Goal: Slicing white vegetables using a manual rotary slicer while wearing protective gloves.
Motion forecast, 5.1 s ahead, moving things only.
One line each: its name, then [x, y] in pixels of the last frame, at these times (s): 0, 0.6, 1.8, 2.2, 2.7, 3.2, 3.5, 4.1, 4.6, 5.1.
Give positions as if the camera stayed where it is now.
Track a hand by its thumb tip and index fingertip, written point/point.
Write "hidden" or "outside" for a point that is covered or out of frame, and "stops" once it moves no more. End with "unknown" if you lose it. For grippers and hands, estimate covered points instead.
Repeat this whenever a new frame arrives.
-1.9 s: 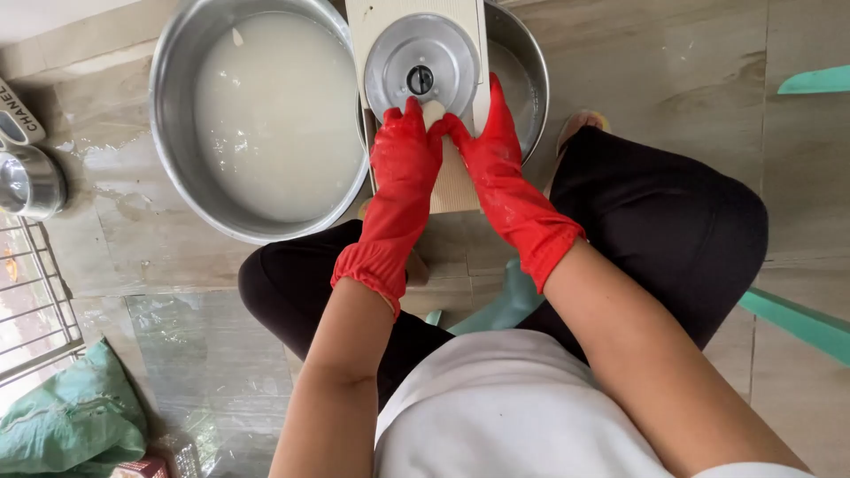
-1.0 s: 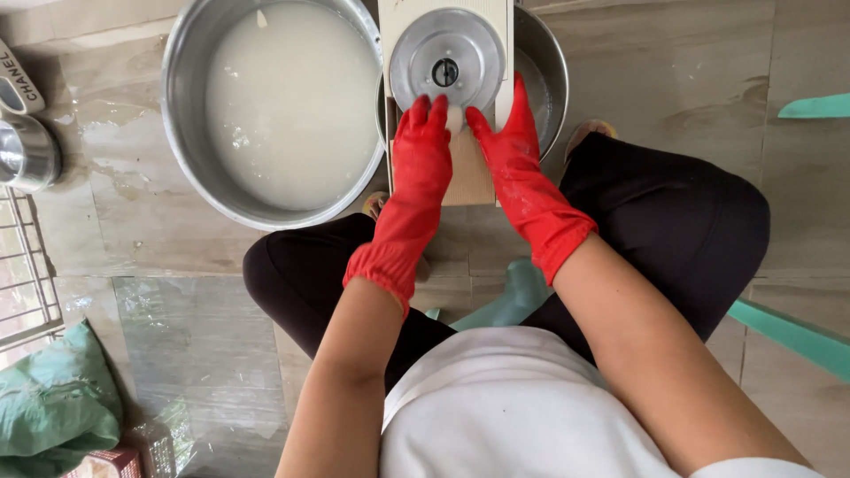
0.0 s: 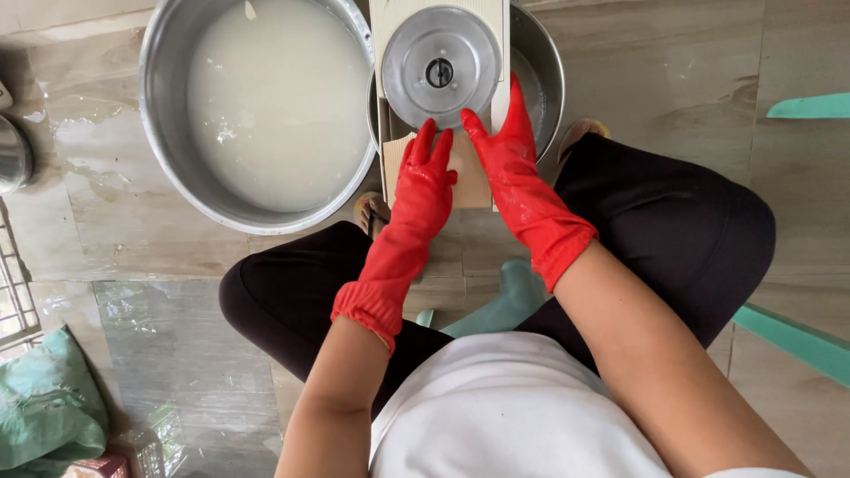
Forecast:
small white vegetable piece: hidden hidden hidden [445, 117] [444, 126] [445, 136] [442, 103] [443, 107] [443, 110] hidden
left hand: [443, 173]/[448, 132] [446, 163]/[449, 124] [436, 165]/[442, 124] [436, 126]/[435, 81] [431, 136]/[436, 90] [436, 148]/[438, 103] [432, 116]/[431, 64] [432, 118]/[431, 70] [428, 124]/[434, 71] [440, 122]/[442, 87]

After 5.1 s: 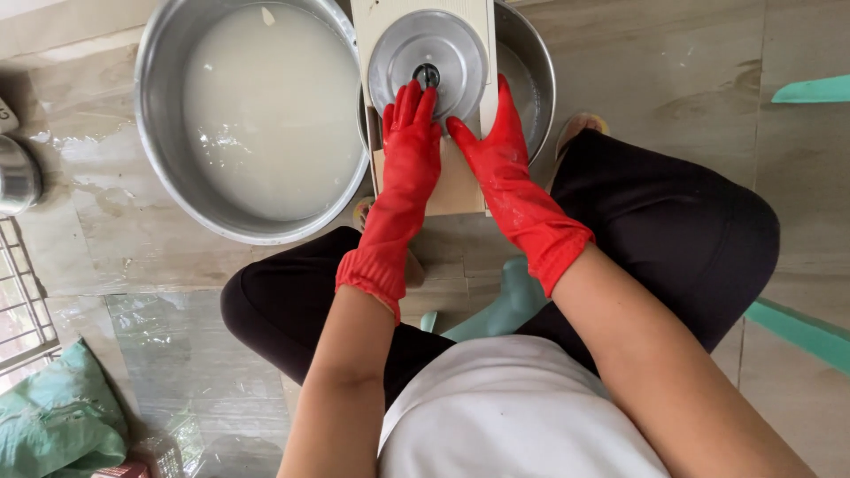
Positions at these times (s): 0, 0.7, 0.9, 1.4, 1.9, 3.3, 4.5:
left hand: [432, 125]/[431, 91] [433, 66]/[417, 31] [460, 134]/[448, 106] [462, 140]/[449, 110] [460, 131]/[446, 103] [420, 95]/[428, 66] [410, 107]/[404, 43]

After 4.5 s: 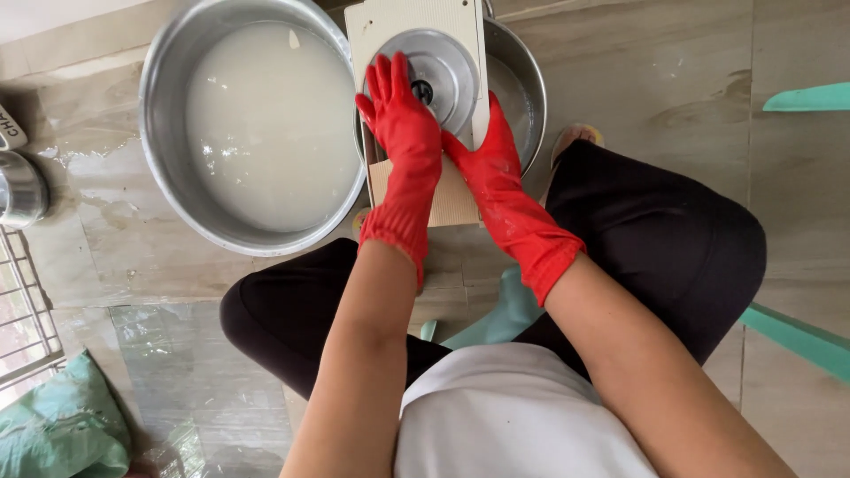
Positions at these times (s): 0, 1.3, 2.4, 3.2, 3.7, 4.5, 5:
left hand: [404, 118]/[396, 56] [414, 93]/[399, 60] [434, 143]/[415, 109] [420, 96]/[396, 63] [420, 101]/[396, 68] [428, 112]/[405, 77] [422, 98]/[401, 63]
right hand: [438, 129]/[480, 85] [442, 132]/[497, 89] stops

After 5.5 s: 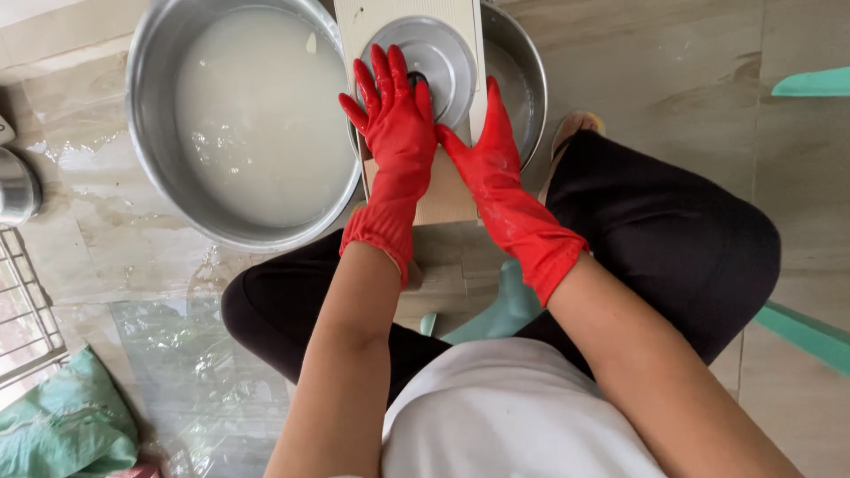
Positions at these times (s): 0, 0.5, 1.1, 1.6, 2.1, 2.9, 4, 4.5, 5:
long peeled white vegetable: hidden hidden hidden hidden hidden hidden [307, 175] [328, 163] [270, 117]
left hand: [417, 85]/[394, 49] [416, 85]/[391, 48] [458, 199]/[440, 153] [415, 206]/[433, 196] [285, 174]/[263, 176] [363, 153]/[346, 136] [316, 173]/[314, 175] [329, 169]/[337, 173] [264, 134]/[279, 105]
right hand: [439, 126]/[495, 79] [439, 126]/[495, 81] [440, 129]/[496, 81] [444, 119]/[495, 79] [455, 126]/[506, 92] [459, 133]/[484, 82] [457, 130]/[489, 85] [461, 129]/[492, 86] [432, 135]/[489, 97]

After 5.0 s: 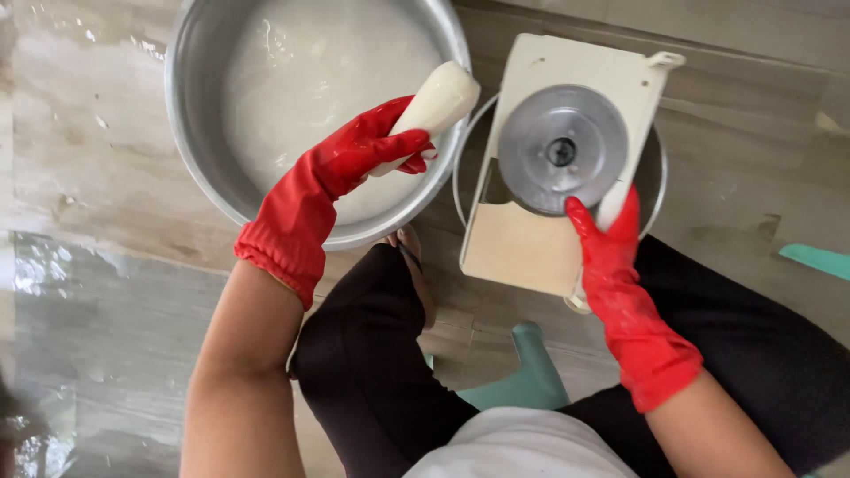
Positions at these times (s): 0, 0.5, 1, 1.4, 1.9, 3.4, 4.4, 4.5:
long peeled white vegetable: [428, 116] [531, 195] [545, 186] [539, 194] [556, 174] [525, 234] [543, 190] [552, 166]
left hand: [427, 136]/[431, 104] [517, 226]/[523, 163] [537, 222]/[530, 168] [534, 232]/[526, 179] [546, 211]/[542, 158] [520, 277]/[518, 234] [540, 231]/[533, 180] [549, 205]/[541, 154]
right hand: [560, 190]/[623, 173] [573, 179]/[623, 152] [575, 176]/[616, 153] [574, 179]/[615, 156] [557, 177]/[614, 154] [567, 184]/[621, 156] stops

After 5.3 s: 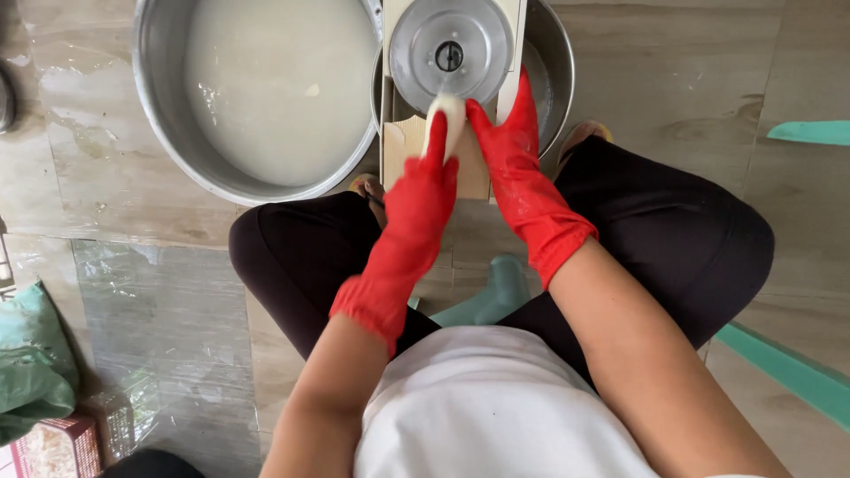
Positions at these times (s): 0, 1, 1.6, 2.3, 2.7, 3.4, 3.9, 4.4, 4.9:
long peeled white vegetable: [446, 125] [449, 92] [448, 107] [443, 140] [442, 162] [449, 82] stops
left hand: [453, 164]/[436, 116] [457, 129]/[437, 81] [452, 142]/[435, 94] [452, 177]/[434, 134] [446, 198]/[430, 157] [454, 112]/[432, 70] [454, 111]/[431, 67] [455, 110]/[435, 68] [451, 99]/[427, 61]

